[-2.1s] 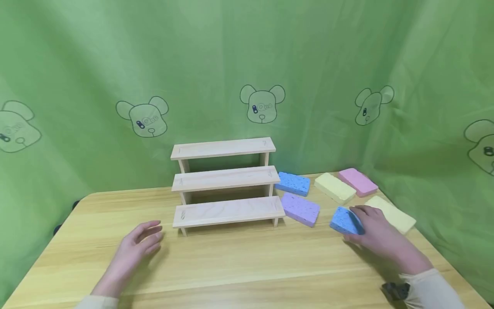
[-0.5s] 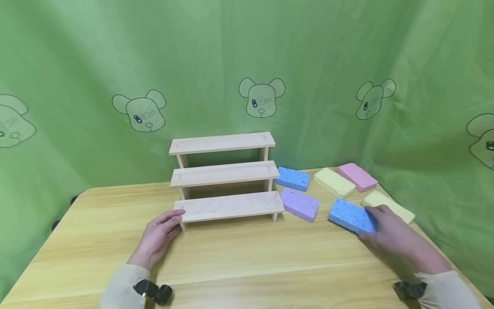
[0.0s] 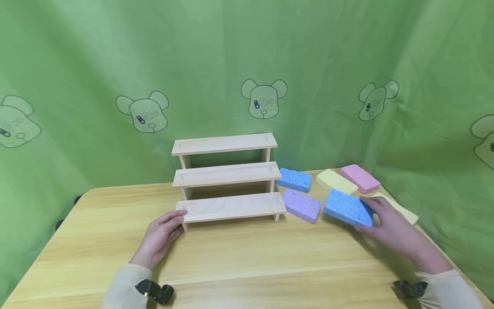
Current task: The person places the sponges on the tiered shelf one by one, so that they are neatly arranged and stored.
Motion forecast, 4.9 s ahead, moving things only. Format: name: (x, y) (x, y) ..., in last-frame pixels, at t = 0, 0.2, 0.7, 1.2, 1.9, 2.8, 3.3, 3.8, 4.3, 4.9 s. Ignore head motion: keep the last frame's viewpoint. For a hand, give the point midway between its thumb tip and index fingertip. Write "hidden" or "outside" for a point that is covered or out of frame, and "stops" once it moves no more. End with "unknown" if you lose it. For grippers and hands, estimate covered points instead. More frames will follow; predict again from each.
blue sponge: (348, 208) (343, 204) (333, 199) (326, 198) (311, 189) (299, 185) (293, 183) (280, 182) (271, 180) (261, 176)
right hand: (367, 210) (363, 206) (354, 201) (346, 200) (331, 191) (319, 186) (314, 183) (301, 182) (292, 179) (282, 174)

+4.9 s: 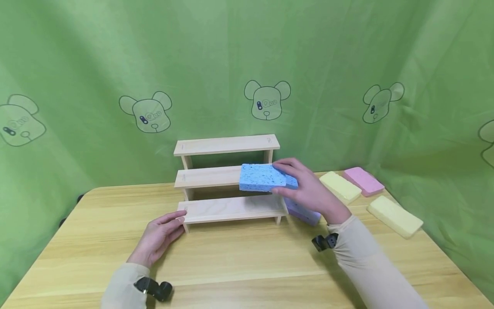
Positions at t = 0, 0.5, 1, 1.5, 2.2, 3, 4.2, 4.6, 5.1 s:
blue sponge: (262, 178) (258, 177) (252, 175) (248, 169) (239, 163) (226, 150) (220, 141) (214, 140) (212, 140)
right hand: (284, 176) (278, 176) (272, 173) (268, 168) (260, 162) (247, 149) (243, 138) (236, 138) (233, 138)

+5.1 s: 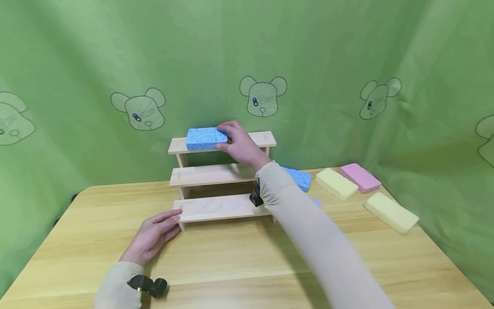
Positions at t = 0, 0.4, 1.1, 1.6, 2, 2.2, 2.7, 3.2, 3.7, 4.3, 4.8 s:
right hand: (229, 136) (226, 137) (226, 137) (238, 140) (249, 146) (256, 148) (275, 152) (295, 159) (312, 174) (318, 189) (317, 195)

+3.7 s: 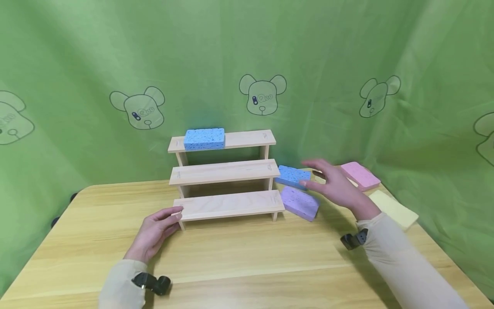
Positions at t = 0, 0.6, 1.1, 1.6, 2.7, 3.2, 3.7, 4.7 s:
purple sponge: (299, 203) (299, 203) (299, 203) (301, 201) (301, 202) (306, 199) (307, 194) (309, 184)
right hand: (312, 172) (318, 187) (317, 194) (319, 200) (321, 204) (327, 199) (331, 193) (333, 187)

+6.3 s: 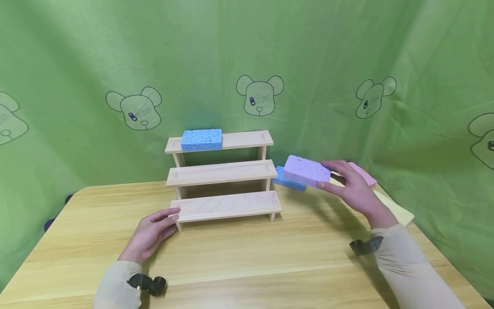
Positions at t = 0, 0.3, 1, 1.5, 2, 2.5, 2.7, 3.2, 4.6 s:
purple sponge: (307, 172) (306, 170) (300, 164) (293, 160) (286, 159) (280, 159) (278, 155) (273, 151) (263, 145)
right hand: (331, 173) (330, 172) (325, 166) (318, 161) (311, 160) (306, 158) (303, 156) (298, 152) (288, 143)

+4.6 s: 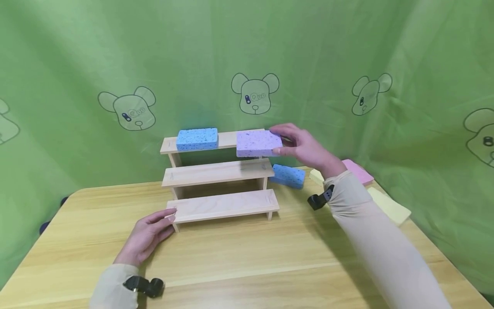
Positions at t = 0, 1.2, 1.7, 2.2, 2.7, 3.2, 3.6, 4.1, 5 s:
purple sponge: (259, 143) (248, 136) (245, 132) stops
right hand: (284, 142) (272, 134) (268, 130) (267, 130) (268, 127) (281, 126) (286, 134) (294, 144) (301, 161)

